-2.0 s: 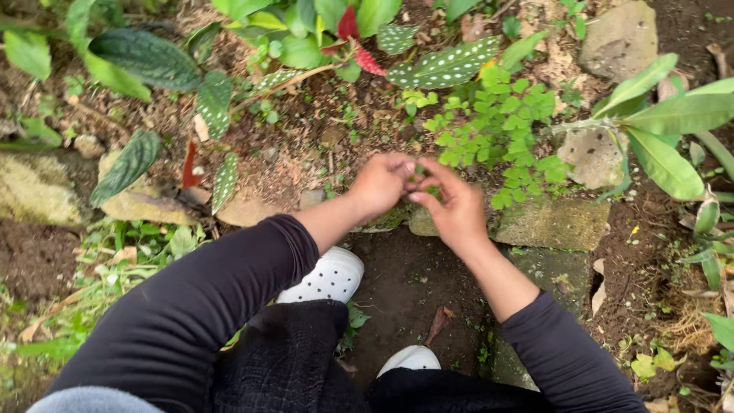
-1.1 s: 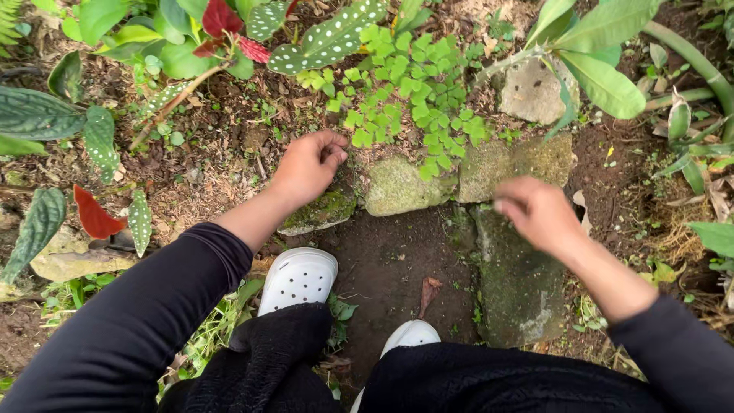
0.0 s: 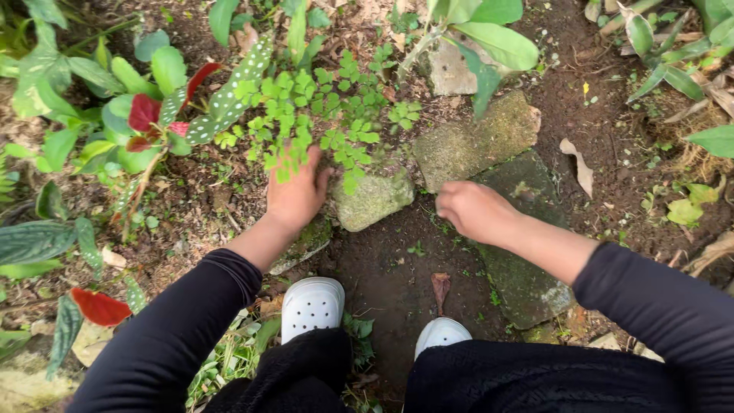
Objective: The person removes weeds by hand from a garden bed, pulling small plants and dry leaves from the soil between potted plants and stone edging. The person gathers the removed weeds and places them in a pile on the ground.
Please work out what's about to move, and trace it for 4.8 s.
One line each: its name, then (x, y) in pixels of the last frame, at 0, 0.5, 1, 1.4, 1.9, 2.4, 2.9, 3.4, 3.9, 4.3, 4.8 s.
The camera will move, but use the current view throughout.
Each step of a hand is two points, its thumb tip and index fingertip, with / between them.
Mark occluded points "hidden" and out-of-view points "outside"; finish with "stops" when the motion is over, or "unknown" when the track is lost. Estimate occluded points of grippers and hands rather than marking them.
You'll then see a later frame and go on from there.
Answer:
weed clump with dry leaf: hidden hidden hidden (365, 49) outside outside outside outside outside outside outside
left hand: (327, 171)/(317, 148) (280, 175)/(277, 177) (276, 171)/(274, 157) (255, 184)/(256, 180) (250, 212)/(251, 205) (261, 209)/(264, 201) (288, 195)/(290, 188) (245, 191)/(239, 180) (248, 233)/(245, 217) (154, 142)/(126, 138) (10, 131)/(4, 132)
right hand: (441, 215)/(439, 210) (455, 181)/(441, 177) (326, 169)/(289, 158) (341, 190)/(325, 185) outside outside outside outside outside outside outside

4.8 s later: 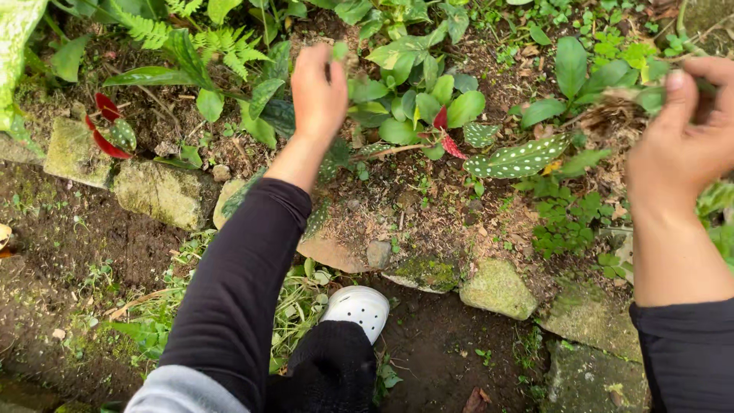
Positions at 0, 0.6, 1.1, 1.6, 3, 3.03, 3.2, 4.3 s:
weed clump with dry leaf: (637, 96) (552, 88) (595, 71) (532, 226) (492, 376) stops
left hand: (335, 59)/(331, 56) (340, 82)/(339, 81) (393, 3)/outside (544, 189)/(532, 138) (449, 334)/(450, 312) (448, 333)/(450, 312) (449, 302)/(445, 284) (374, 181)/(374, 186)
right hand: (654, 99)/(655, 90) (560, 78)/(564, 71) (625, 53)/(646, 38) (534, 207)/(533, 165) (478, 288)/(481, 273) (479, 280)/(481, 266) (479, 236)/(485, 228) (445, 236)/(446, 229)

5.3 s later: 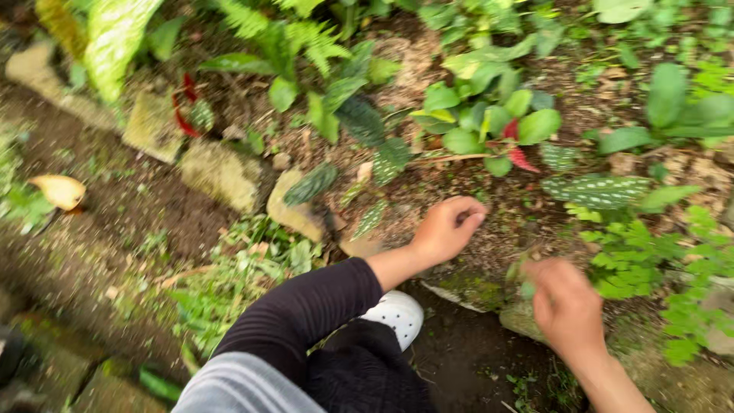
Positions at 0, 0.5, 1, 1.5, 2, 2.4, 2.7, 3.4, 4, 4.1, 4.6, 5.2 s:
bunch of green weeds: hidden hidden hidden hidden hidden hidden hidden hidden hidden outside outside (680, 3)
left hand: (482, 216)/(483, 210) (542, 190)/(538, 190) (656, 166)/(644, 150) (593, 186)/(598, 161) (551, 133)/(555, 114) (542, 122)/(549, 99) (562, 113)/(567, 87) (575, 47)/(593, 15) (614, 6)/outside (639, 2)/outside outside (670, 7)/outside
right hand: (547, 292)/(532, 276) outside outside outside outside outside outside/(731, 89) outside outside outside outside outside

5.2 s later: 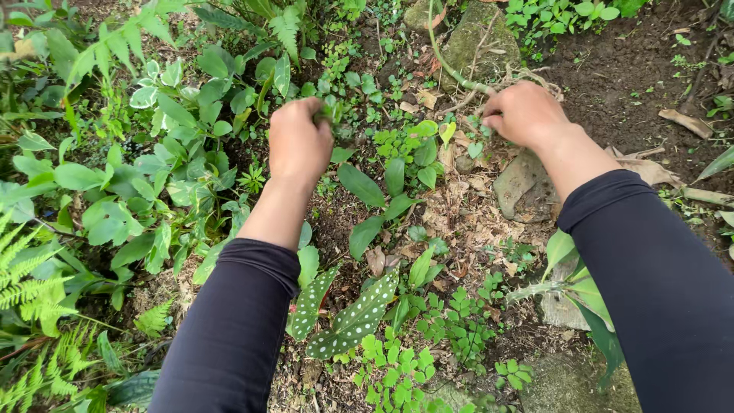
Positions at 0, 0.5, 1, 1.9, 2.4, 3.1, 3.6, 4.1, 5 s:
bunch of green weeds: (328, 111) (309, 136) (302, 150) (296, 150) (278, 171) (274, 182) (271, 184) (258, 193) (260, 228)
left hand: (323, 119)/(324, 108) (306, 144)/(308, 129) (295, 156)/(298, 145) (308, 153)/(297, 145) (290, 173)/(279, 163) (288, 181)/(278, 172) (283, 183)/(273, 173) (268, 197)/(259, 188) (256, 242)/(257, 224)
right hand: (483, 123)/(484, 112) (445, 122)/(453, 116) (437, 105)/(440, 107) (358, 115)/(353, 106) (344, 137)/(331, 109) (317, 125)/(310, 114) (312, 126)/(304, 102) (322, 86)/(315, 83) (297, 161)/(296, 152)

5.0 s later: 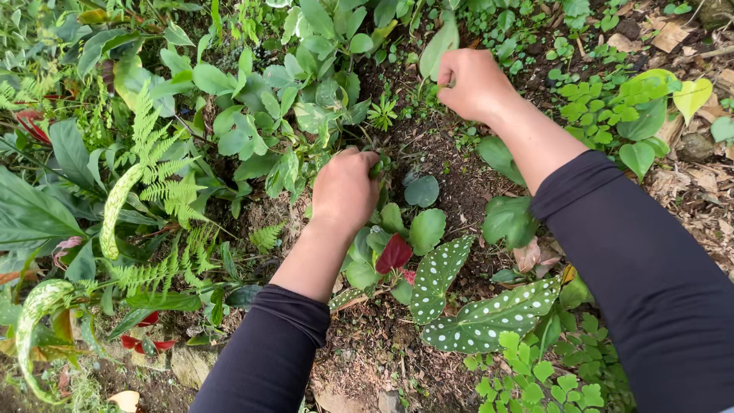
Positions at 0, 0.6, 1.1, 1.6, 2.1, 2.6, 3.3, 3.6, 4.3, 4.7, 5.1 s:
bunch of green weeds: (378, 168) (384, 171) (390, 170) (386, 138) (418, 115) (459, 130) (452, 139) (456, 127) (461, 139) (473, 143) (463, 132)
left hand: (372, 183)/(376, 162) (381, 182)/(383, 164) (390, 178)/(392, 163) (389, 140)/(389, 125) (425, 121)/(415, 107) (457, 140)/(452, 119) (451, 147)/(444, 129) (468, 138)/(450, 103) (465, 143)/(463, 125) (473, 151)/(472, 132) (473, 135)/(462, 123)
right hand: (434, 92)/(435, 80) (445, 72)/(439, 64) (412, 114)/(392, 105) (414, 124)/(409, 118) (448, 141)/(441, 105) (486, 110)/(485, 101) (514, 46)/(514, 39) (496, 74)/(499, 69) (582, 44)/(592, 25) (583, 41)/(595, 25) (584, 25)/(583, 10)

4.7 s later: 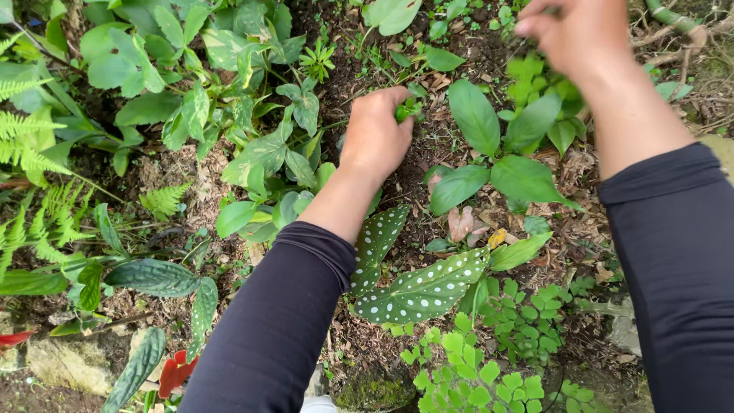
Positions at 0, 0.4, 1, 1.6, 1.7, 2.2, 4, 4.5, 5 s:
bunch of green weeds: (407, 110) (399, 96) (391, 89) (382, 102) (381, 104) (388, 88) (385, 105) (381, 107) (379, 100)
left hand: (407, 119)/(408, 98) (409, 100)/(398, 86) (407, 94)/(400, 83) (395, 106)/(390, 91) (393, 108)/(389, 93) (412, 100)/(398, 86) (398, 106)/(386, 93) (390, 114)/(382, 94) (389, 106)/(375, 91)
right hand: (516, 19)/(528, 5) outside (501, 44)/(509, 8) (507, 38)/(515, 14) (488, 15)/(496, 2) (428, 54)/(422, 47) unknown

